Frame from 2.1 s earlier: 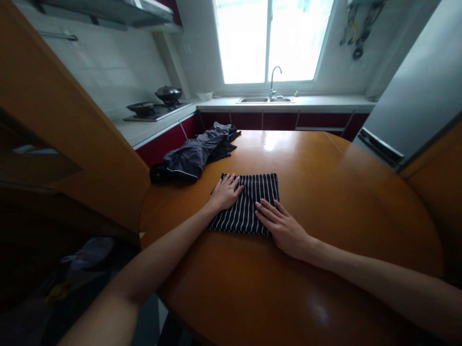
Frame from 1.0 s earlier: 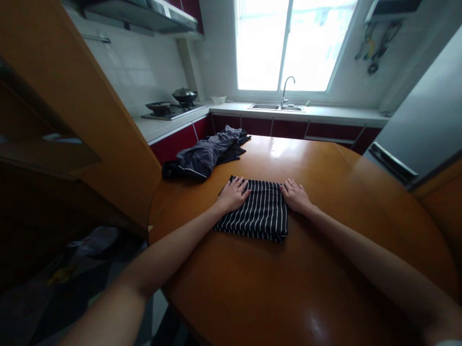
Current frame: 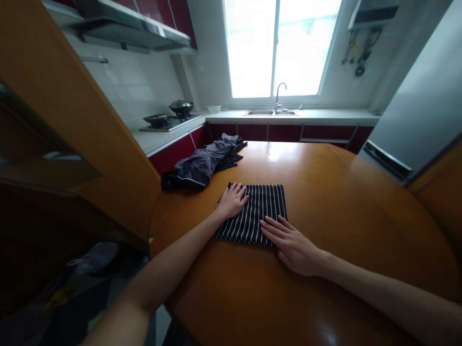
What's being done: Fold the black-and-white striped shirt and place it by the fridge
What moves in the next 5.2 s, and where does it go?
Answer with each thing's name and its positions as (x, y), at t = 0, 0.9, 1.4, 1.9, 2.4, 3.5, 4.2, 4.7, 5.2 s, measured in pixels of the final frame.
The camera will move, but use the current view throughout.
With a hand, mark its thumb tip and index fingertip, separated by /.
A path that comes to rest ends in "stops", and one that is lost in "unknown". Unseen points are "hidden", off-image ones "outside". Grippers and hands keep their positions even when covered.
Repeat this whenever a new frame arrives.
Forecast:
left hand: (248, 195)/(245, 186) (260, 212)/(260, 198) (260, 213)/(260, 198) (259, 213)/(260, 198) (237, 196)/(237, 185) (223, 187)/(223, 183) (229, 190)/(228, 182) (229, 195)/(225, 198) (224, 192)/(222, 194)
right hand: (279, 248)/(258, 229) (267, 198)/(270, 186) (267, 202)/(264, 191) (275, 263)/(261, 234) (262, 203)/(259, 190) (287, 185)/(287, 182) (273, 193)/(269, 185) (281, 187)/(277, 183) (281, 188)/(277, 185)

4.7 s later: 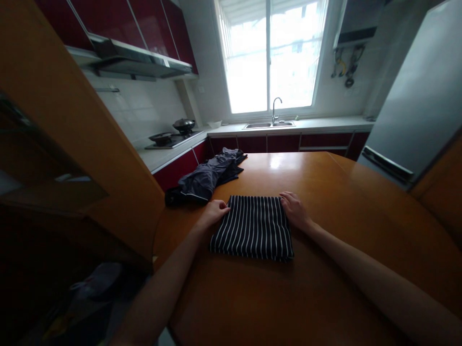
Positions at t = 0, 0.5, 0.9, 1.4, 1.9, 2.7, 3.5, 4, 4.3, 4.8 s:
black-and-white striped shirt: (253, 226) (253, 226) (253, 225) (253, 224) (294, 214) (357, 184) stops
left hand: (232, 209)/(228, 212) (226, 206)/(225, 208) (230, 208)/(225, 209) (229, 215)/(227, 212) (270, 207)/(263, 205) (328, 179)/(324, 178) (341, 196)/(342, 197) (341, 199)/(344, 200) stops
right hand: (282, 199)/(278, 194) (282, 199)/(278, 196) (287, 199)/(284, 193) (280, 213)/(280, 199) (318, 204)/(318, 194) (378, 179)/(381, 173) (372, 189)/(379, 183) (349, 193)/(351, 187) (349, 195)/(351, 189) (408, 197)/(413, 193)

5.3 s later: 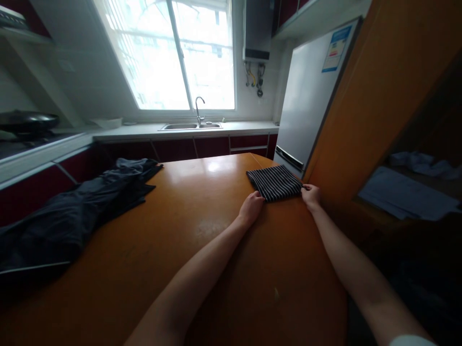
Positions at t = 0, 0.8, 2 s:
left hand: (263, 200)/(266, 204) (262, 198)/(266, 197) (256, 191)/(260, 192)
right hand: (302, 188)/(302, 185) (301, 187)/(300, 184) (294, 183)/(293, 181)

